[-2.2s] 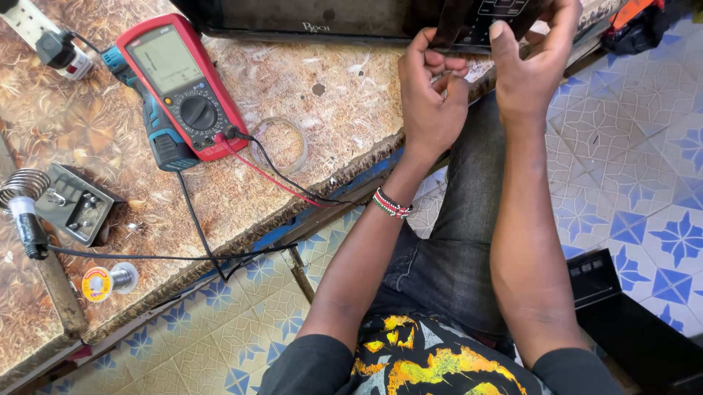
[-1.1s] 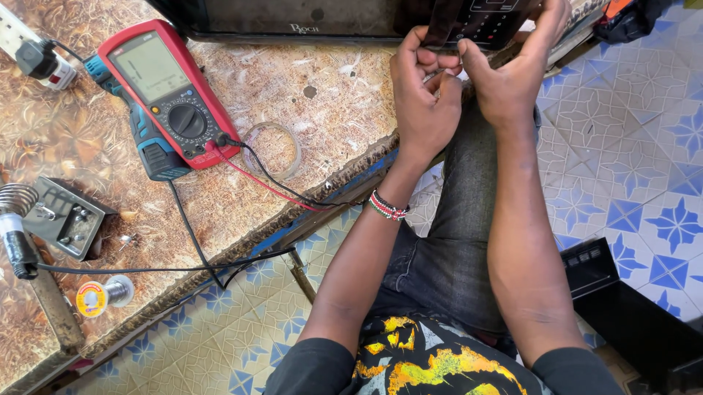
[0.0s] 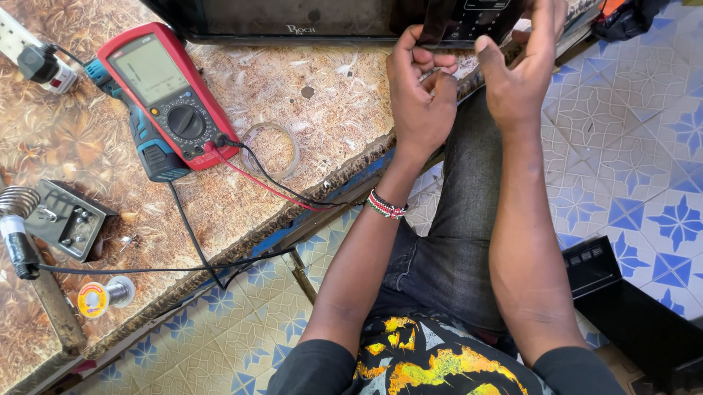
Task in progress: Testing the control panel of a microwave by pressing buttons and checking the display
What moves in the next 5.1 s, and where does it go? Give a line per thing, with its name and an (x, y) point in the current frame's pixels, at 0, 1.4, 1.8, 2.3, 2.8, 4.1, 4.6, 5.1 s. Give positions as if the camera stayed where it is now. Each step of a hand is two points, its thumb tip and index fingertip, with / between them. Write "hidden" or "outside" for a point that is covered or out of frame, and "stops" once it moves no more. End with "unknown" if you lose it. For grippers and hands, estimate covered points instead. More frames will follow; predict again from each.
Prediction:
black microwave control panel: (475, 19) (463, 29) (462, 28) (464, 29) (463, 34) (479, 26) (473, 26) (450, 35)
right hand: (479, 37)/outside (482, 16)/(516, 1) (472, 24)/(517, 2) (469, 35)/outside (484, 33)/(514, 10) (457, 23)/outside (457, 25)/outside (463, 26)/(509, 6)

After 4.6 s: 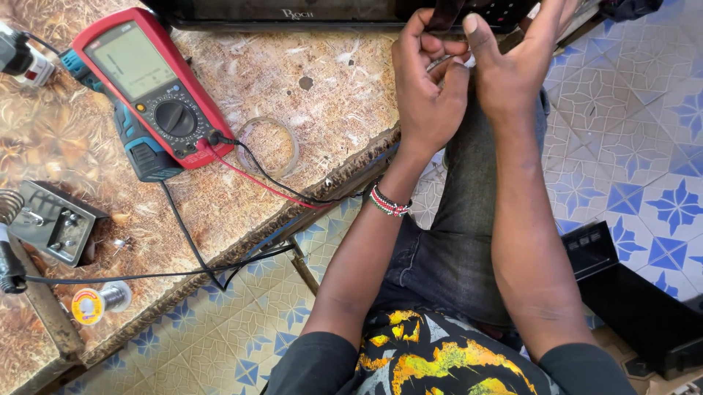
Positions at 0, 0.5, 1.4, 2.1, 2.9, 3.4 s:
black microwave control panel: (485, 10) (459, 20) (484, 8) (454, 16) (453, 19) (451, 22)
right hand: (468, 9)/outside (474, 10)/outside (479, 24)/outside (472, 4)/outside (472, 19)/(516, 7) (476, 19)/(519, 3)

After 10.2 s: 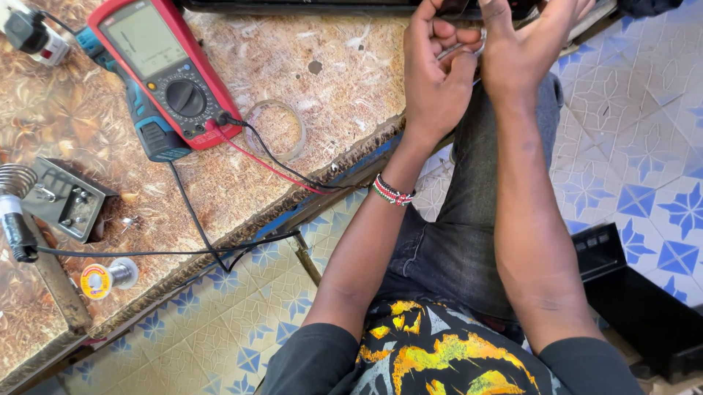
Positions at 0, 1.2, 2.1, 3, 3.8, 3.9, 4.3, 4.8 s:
black microwave control panel: (467, 7) (484, 0) outside outside outside outside outside outside
right hand: outside outside outside outside outside outside (504, 4)/outside outside

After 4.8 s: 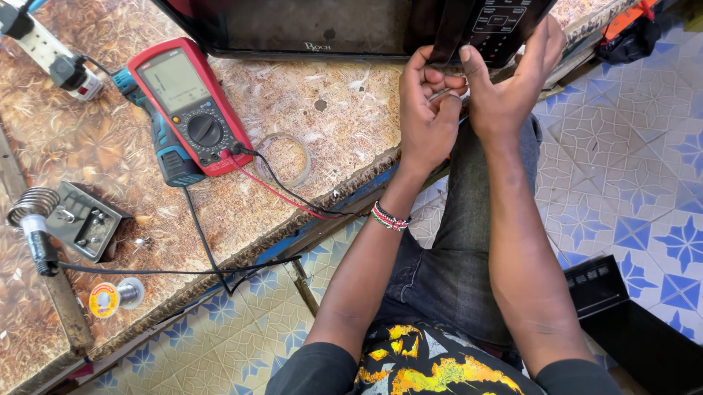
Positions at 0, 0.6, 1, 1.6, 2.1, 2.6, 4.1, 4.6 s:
black microwave control panel: (492, 22) (489, 26) (488, 28) (485, 32) (482, 38) (480, 39) (470, 53) (465, 60)
right hand: (466, 46)/(543, 7) (463, 51)/(542, 10) (471, 46)/(546, 11) (473, 58)/(543, 11) (492, 52)/(536, 5) (494, 50)/(536, 5) (507, 44)/(515, 42) (502, 52)/(517, 39)

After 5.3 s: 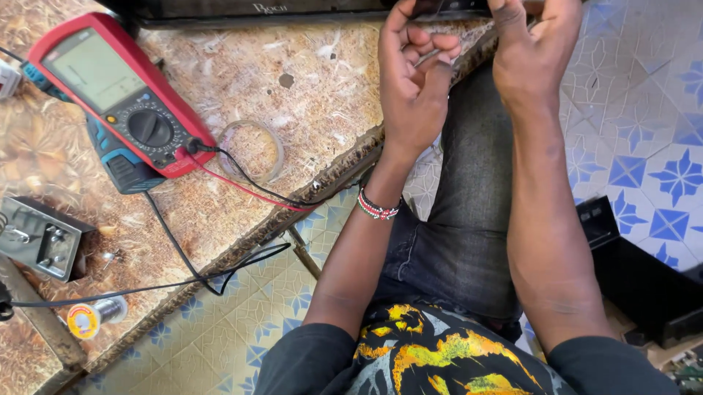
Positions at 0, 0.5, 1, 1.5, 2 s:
black microwave control panel: (453, 7) outside outside outside outside
right hand: outside (492, 8)/outside (477, 11)/outside (485, 3)/outside outside

